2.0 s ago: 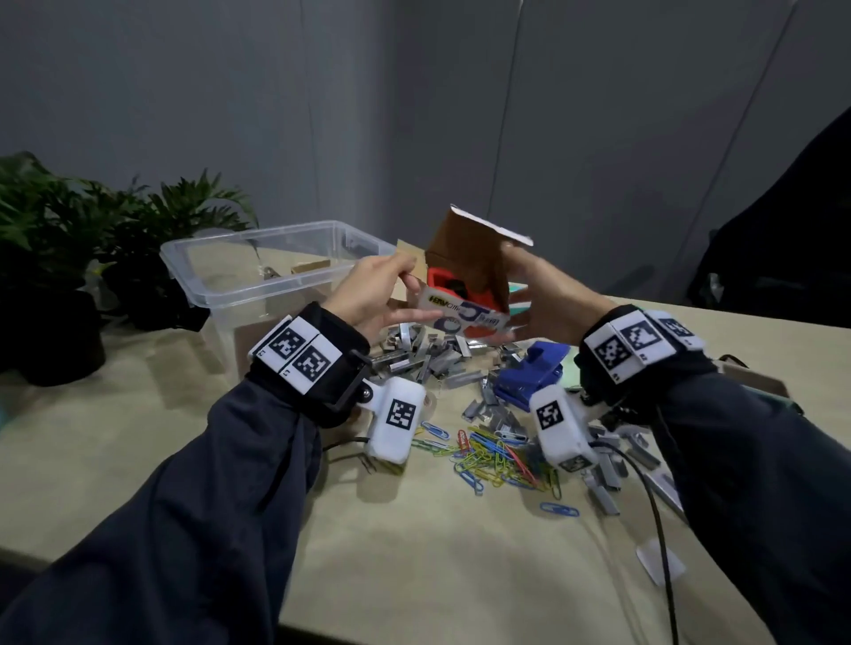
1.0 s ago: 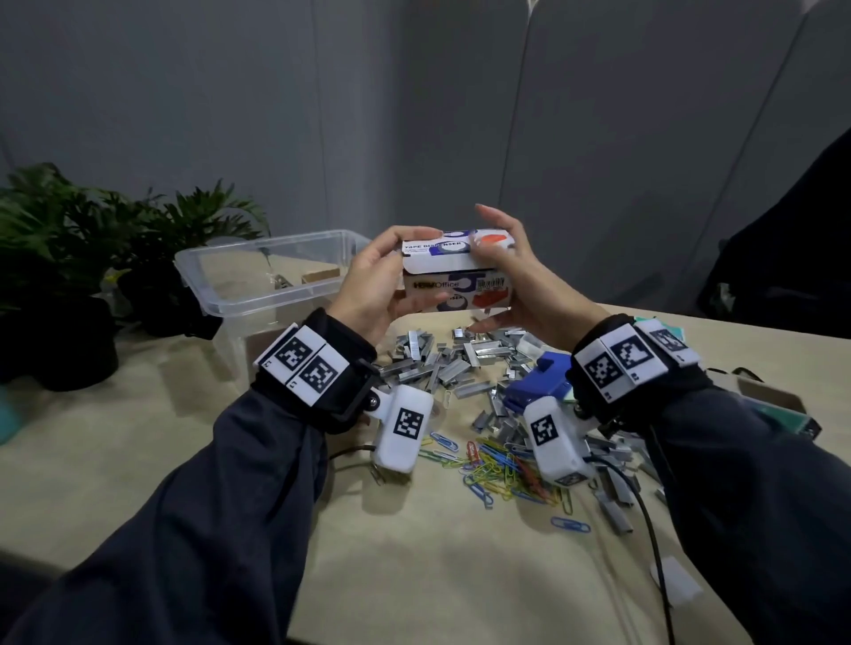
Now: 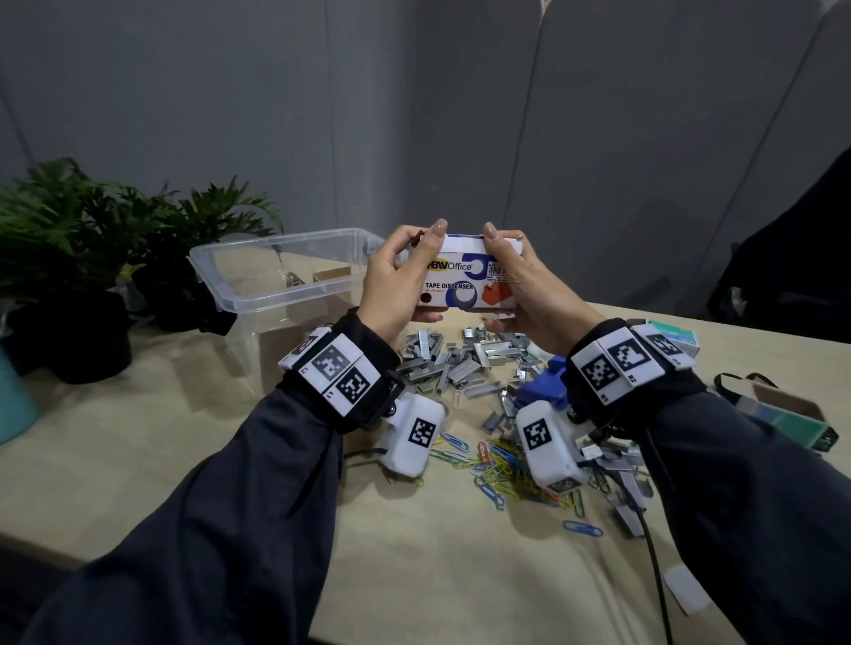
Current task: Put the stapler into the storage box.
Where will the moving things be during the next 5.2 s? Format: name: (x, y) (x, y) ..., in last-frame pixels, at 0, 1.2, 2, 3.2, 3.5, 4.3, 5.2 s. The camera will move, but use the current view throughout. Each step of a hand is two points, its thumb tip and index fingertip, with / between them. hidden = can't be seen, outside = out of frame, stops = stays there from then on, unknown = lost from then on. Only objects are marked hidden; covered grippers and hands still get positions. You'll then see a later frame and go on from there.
white tape dispenser carton: (465, 274) (460, 263) (390, 211) (335, 223) (339, 224) (333, 248) (343, 276)
left hand: (442, 221)/(441, 242) (436, 230)/(447, 228) (331, 179)/(366, 176) (270, 287)/(308, 289) (284, 293)/(294, 301) (272, 274)/(297, 250) (280, 282)/(304, 291)
right hand: (483, 224)/(482, 247) (483, 216)/(472, 227) (406, 250)/(398, 159) (344, 235)/(366, 208) (350, 239)/(366, 209) (369, 249)/(348, 224) (370, 256)/(345, 268)

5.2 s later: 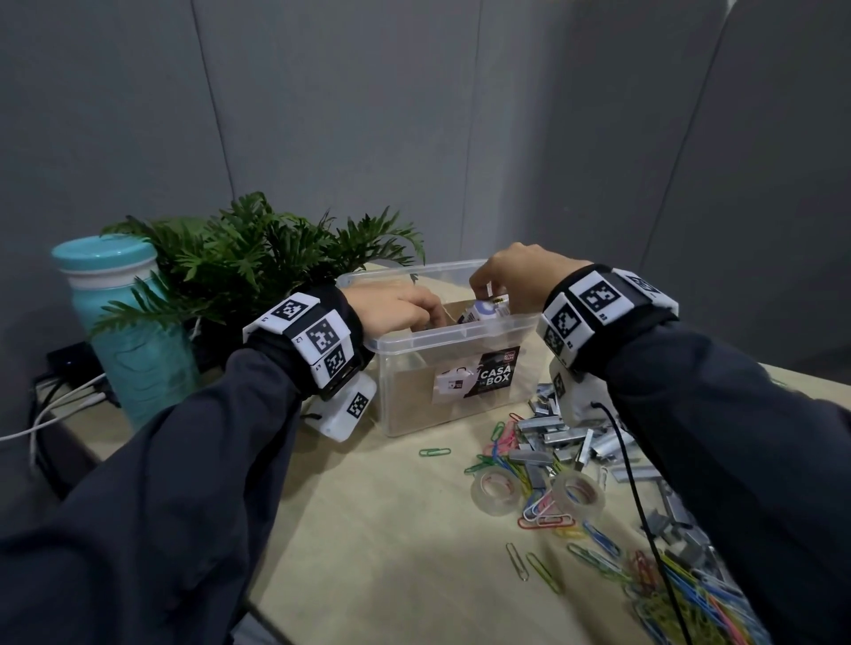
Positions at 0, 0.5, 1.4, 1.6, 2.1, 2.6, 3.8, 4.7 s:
white tape dispenser carton: (484, 317) (479, 319) (468, 327) (484, 342) stops
blue stapler: (789, 511) (789, 511) (789, 511) (789, 511) (789, 511) (786, 525) (573, 250) (524, 326)
left hand: (418, 317)/(440, 328) (420, 318)/(450, 325) (422, 318)/(452, 325) (420, 312)/(450, 323) (625, 345)/(631, 363) (749, 526)/(697, 496) (508, 261)/(495, 253) (440, 275)/(438, 256)
right hand: (512, 294)/(484, 305) (509, 297)/(487, 305) (465, 290)/(481, 314) (490, 279)/(510, 310) (728, 409)/(747, 411) (768, 463)/(806, 489) (577, 244)/(572, 212) (523, 307)/(503, 301)

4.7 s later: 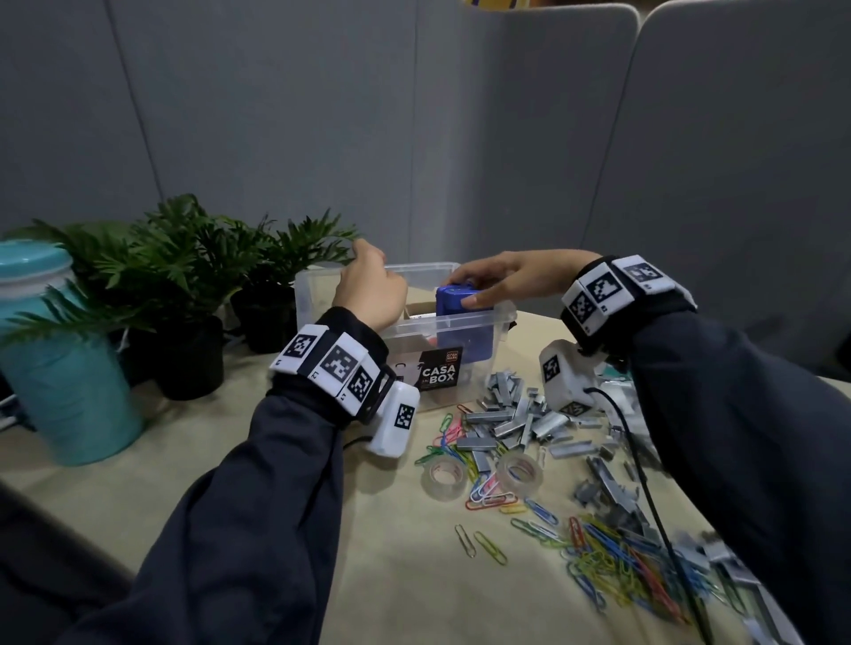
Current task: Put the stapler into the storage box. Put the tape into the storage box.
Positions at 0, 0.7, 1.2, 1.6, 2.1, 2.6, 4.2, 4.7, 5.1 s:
blue stapler: (463, 319) (460, 338) (470, 353) (480, 363) stops
left hand: (383, 275)/(380, 256) (380, 280)/(375, 264) (395, 277)/(390, 282) (397, 284)/(385, 289) (396, 288)/(382, 293) (399, 288)/(385, 292) (423, 278)/(409, 304) (438, 276)/(419, 303) (433, 277)/(417, 303)
right hand: (463, 302)/(445, 298) (442, 321)/(436, 319) (450, 302)/(460, 324) (456, 321)/(462, 333) (467, 299)/(501, 328) (436, 322)/(506, 351) (599, 320)/(590, 316) unknown

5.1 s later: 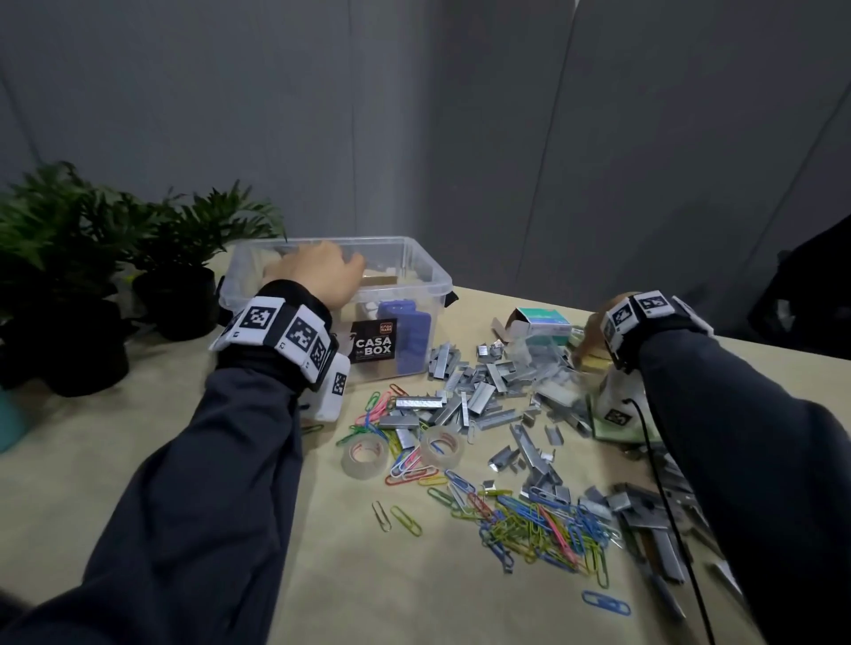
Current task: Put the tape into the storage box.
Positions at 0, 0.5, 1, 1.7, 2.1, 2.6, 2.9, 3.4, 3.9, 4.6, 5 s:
large cream tape roll: hidden (560, 216) (408, 268) (391, 278) (388, 285) (368, 271) (370, 273) (358, 269) (379, 259) (400, 266) (419, 276)
left hand: (353, 251)/(341, 280) (356, 259)/(358, 275) (367, 271)/(350, 296) (350, 284)/(348, 291) (348, 292)/(350, 296) (342, 294)/(348, 284) (341, 303)/(344, 294) (348, 302)/(349, 294) (330, 275)/(328, 278) (353, 280)/(376, 281) (349, 283)/(356, 295)

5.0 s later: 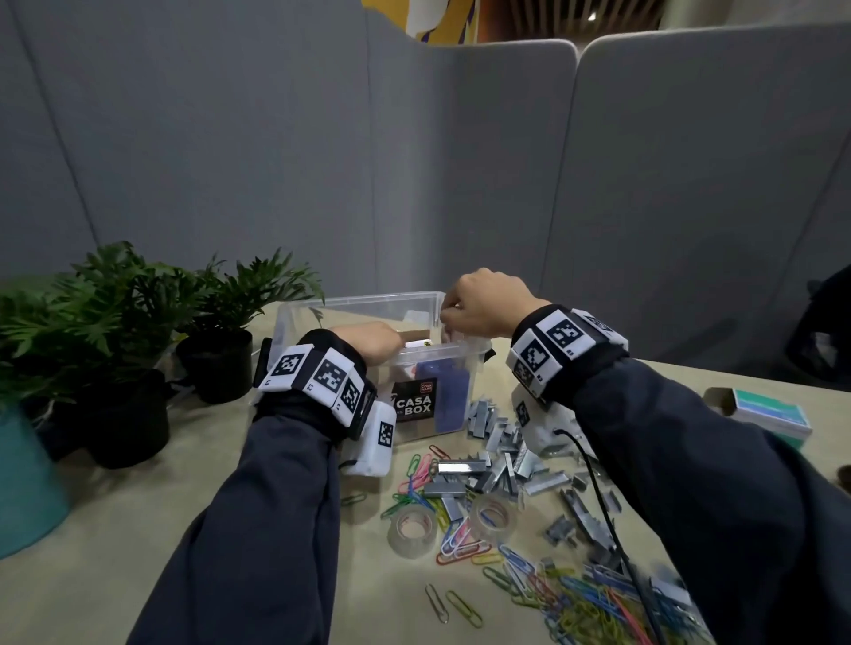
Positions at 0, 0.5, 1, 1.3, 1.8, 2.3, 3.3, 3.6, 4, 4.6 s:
large cream tape roll: (453, 332) (456, 331) (457, 332) (457, 314) (419, 314) (389, 288) (423, 345) (418, 347) (424, 352) (416, 345)
left hand: (384, 342)/(390, 352) (383, 341)/(388, 350) (381, 337)/(390, 344) (400, 328)/(401, 341) (399, 302)/(390, 319) (368, 288)/(364, 299) (387, 343)/(392, 357) (386, 341)/(394, 348) (389, 349)/(391, 360) (380, 342)/(386, 342)
right hand: (446, 309)/(444, 313) (450, 271)/(433, 311) (441, 327)/(442, 323) (464, 286)/(469, 287) (425, 302)/(432, 300) (420, 297)/(430, 275) (449, 329)/(453, 316) (456, 342)/(455, 325) (456, 304)/(458, 298) (429, 327)/(439, 322)

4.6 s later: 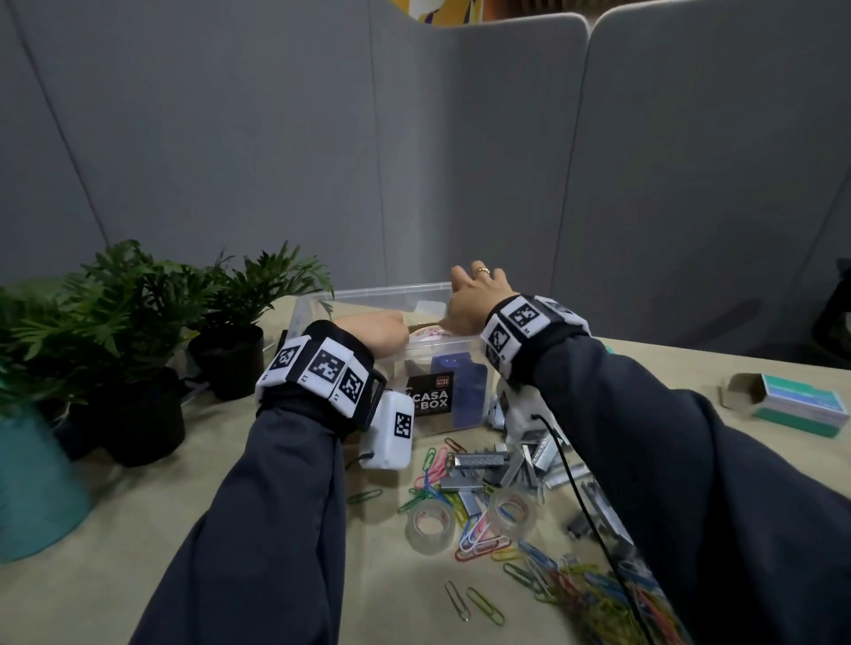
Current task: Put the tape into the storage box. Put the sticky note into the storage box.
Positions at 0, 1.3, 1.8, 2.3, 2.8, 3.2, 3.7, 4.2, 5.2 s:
green sticky note pad: hidden (695, 459) (707, 456) (618, 360) (584, 364) (550, 319) (523, 290) (449, 303) hidden
yellow sticky note pad: (663, 399) (663, 399) (663, 399) (663, 399) (671, 370) (677, 346) (581, 266) (466, 263) (467, 284)
left hand: (392, 334)/(397, 334) (582, 321)/(596, 335) (620, 367)/(608, 376) (601, 372)/(599, 368) (570, 358)/(568, 351) (537, 321)/(529, 306) (523, 298)/(508, 280) (432, 239)/(448, 254) (404, 289)/(403, 305)
right hand: (441, 318)/(451, 313) (718, 389)/(732, 382) (698, 448)/(718, 432) (657, 358)/(671, 366) (670, 436)/(656, 407) (671, 352)/(685, 354) (591, 250)/(584, 272) (487, 244)/(499, 243) (474, 270)/(474, 245)

